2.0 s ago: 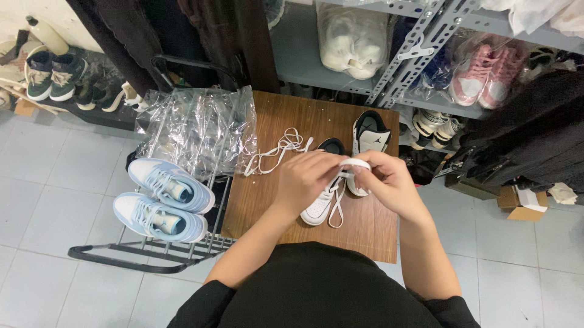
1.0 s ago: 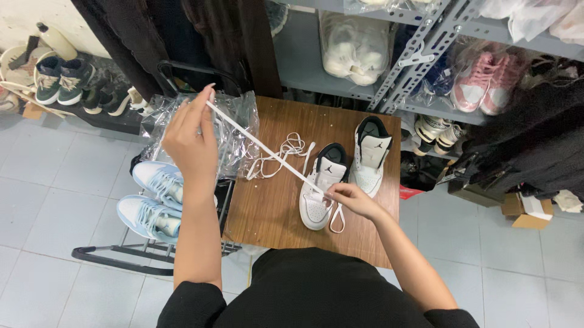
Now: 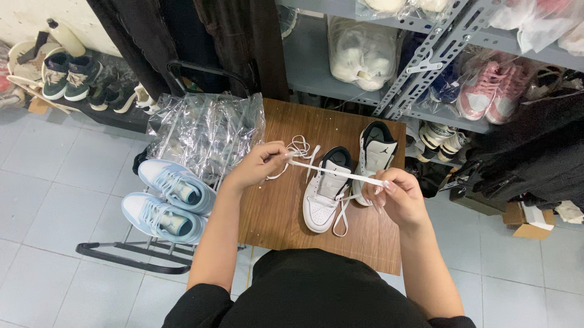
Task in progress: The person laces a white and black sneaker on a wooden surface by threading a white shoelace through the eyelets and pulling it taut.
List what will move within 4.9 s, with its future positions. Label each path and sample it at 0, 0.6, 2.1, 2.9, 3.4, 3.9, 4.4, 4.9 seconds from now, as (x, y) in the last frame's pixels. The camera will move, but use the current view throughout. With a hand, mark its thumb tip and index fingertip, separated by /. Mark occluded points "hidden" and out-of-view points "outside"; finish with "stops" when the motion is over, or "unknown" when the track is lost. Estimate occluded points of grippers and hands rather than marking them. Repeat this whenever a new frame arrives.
white shoelace: (336, 173) (335, 168) (270, 191) (287, 198) (300, 194) (372, 192) (366, 197) (341, 196)
left hand: (288, 159)/(288, 164) (284, 146)/(287, 140) (305, 189)/(299, 178) (312, 191)/(312, 188) (317, 192)/(313, 180) (313, 191)/(311, 185) (300, 181)/(292, 173) (309, 189)/(328, 183)
right hand: (388, 183)/(381, 193) (391, 190)/(382, 197) (239, 188)/(243, 191) (320, 193)/(320, 190) (346, 191)/(347, 188) (517, 205)/(509, 204) (516, 209)/(509, 204) (347, 198)/(348, 192)

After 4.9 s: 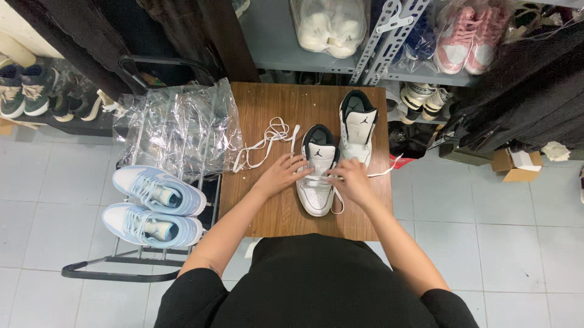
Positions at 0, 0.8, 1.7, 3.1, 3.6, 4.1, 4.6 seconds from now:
white shoelace: (327, 179) (347, 172) (345, 202) (318, 175) (355, 177) (326, 182) (304, 185)
left hand: (294, 176)/(311, 167) (301, 183)/(309, 171) (333, 178)/(329, 179) (212, 146)/(206, 136) (347, 182)/(349, 182) (310, 185)/(313, 189) (268, 194)/(269, 201)
right hand: (333, 179)/(333, 173) (380, 167)/(384, 164) (380, 226)/(382, 227) (442, 176)/(438, 191) (459, 161)/(455, 175) (379, 179)/(383, 181) (367, 179)/(363, 171)

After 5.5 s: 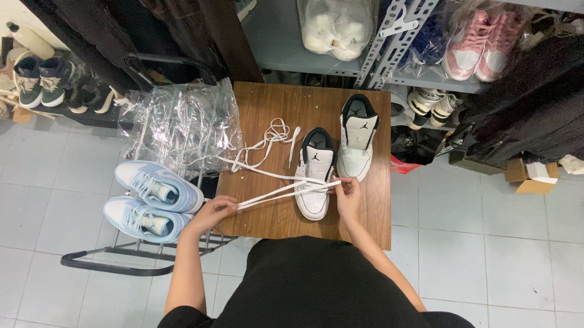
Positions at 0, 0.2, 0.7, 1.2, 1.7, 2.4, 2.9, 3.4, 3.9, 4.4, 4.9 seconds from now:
white shoelace: (287, 190) (286, 185) (278, 184) (307, 182) (292, 180) (236, 169) (306, 179) (329, 171) (253, 167) (279, 170) (274, 189)
left hand: (235, 208)/(237, 207) (253, 196)/(254, 189) (322, 182)/(324, 178) (302, 174)/(305, 175) (261, 161)/(271, 163) (88, 174)/(93, 158) (209, 156)/(222, 159) (262, 167)/(264, 161) (158, 133)/(155, 124) (224, 155)/(225, 145) (290, 179)/(286, 173)
right hand: (336, 179)/(339, 179) (331, 178)/(338, 177) (331, 177)/(337, 171) (331, 183)/(326, 175) (332, 181)/(326, 175) (323, 183)/(324, 175) (390, 142)/(384, 148) (449, 145)/(449, 144) (306, 188)/(306, 181) (331, 190)/(328, 197) (244, 199)/(249, 204)

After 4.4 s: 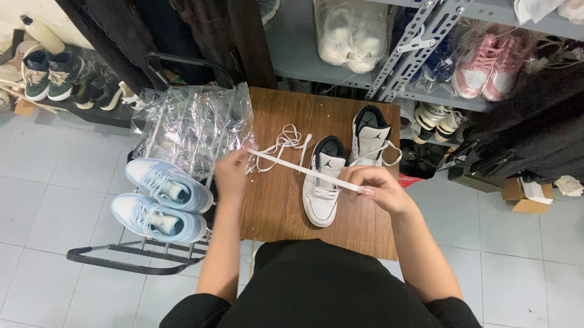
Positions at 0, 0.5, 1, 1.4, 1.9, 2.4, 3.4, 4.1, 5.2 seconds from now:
white shoelace: (306, 170) (295, 190) (297, 194) (298, 196) (298, 190) (305, 182) (357, 178) (349, 180) (366, 181)
left hand: (248, 153)/(250, 144) (306, 183)/(302, 177) (309, 179)/(306, 184) (310, 180)/(310, 183) (311, 180)/(312, 185) (323, 181)/(317, 174) (320, 192)/(319, 179) (312, 176)/(312, 166) (322, 180)/(323, 174)
right hand: (364, 191)/(355, 199) (275, 195)/(277, 201) (323, 179)/(322, 178) (321, 186)/(321, 182) (319, 184)/(319, 181) (329, 185)/(330, 184) (474, 175)/(469, 177) (412, 172)/(422, 166) (405, 183)/(409, 182)

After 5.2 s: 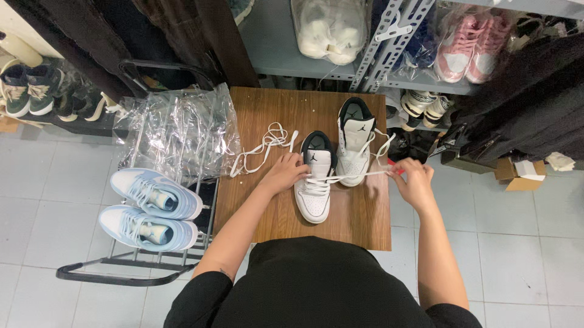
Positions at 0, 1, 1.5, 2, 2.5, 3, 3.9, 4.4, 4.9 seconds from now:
white shoelace: (351, 176) (335, 190) (304, 174) (339, 183) (318, 186) (301, 189) (317, 185) (295, 178) (294, 179)
left hand: (307, 178)/(307, 172) (319, 174)/(319, 168) (193, 140)/(202, 143) (335, 185)/(337, 181) (298, 187)/(302, 192) (272, 209)/(274, 214) (316, 182)/(318, 177) (326, 179)/(326, 177) (326, 178)/(325, 176)
right hand: (390, 174)/(394, 173) (360, 230)/(361, 231) (390, 197)/(394, 199) (420, 187)/(420, 200) (377, 187)/(378, 187) (345, 181)/(345, 176) (335, 177)/(335, 183) (335, 176)/(337, 176) (336, 175)/(336, 183)

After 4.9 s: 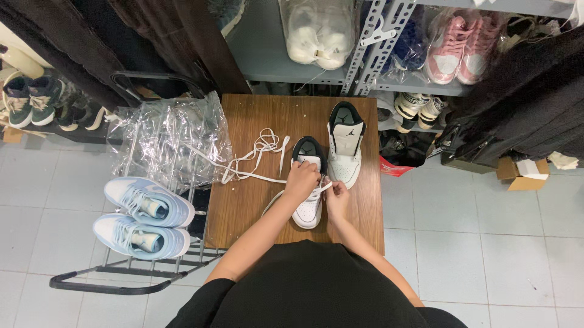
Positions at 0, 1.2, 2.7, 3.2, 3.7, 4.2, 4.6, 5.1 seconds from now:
white shoelace: (285, 185) (282, 179) (283, 180) (276, 182) (273, 178) (273, 180) (283, 200) (275, 192)
left hand: (316, 183)/(315, 181) (194, 151)/(193, 152) (240, 174)/(241, 164) (237, 180)/(238, 173) (222, 172)/(222, 163) (199, 160)/(198, 150) (260, 177)/(263, 169) (285, 179)/(287, 175)
right hand: (327, 181)/(326, 188) (328, 180)/(321, 172) (324, 173)/(317, 156) (298, 159)/(304, 156) (296, 162)/(294, 150) (306, 198)/(310, 197) (304, 224)/(297, 224) (259, 243)/(254, 241)

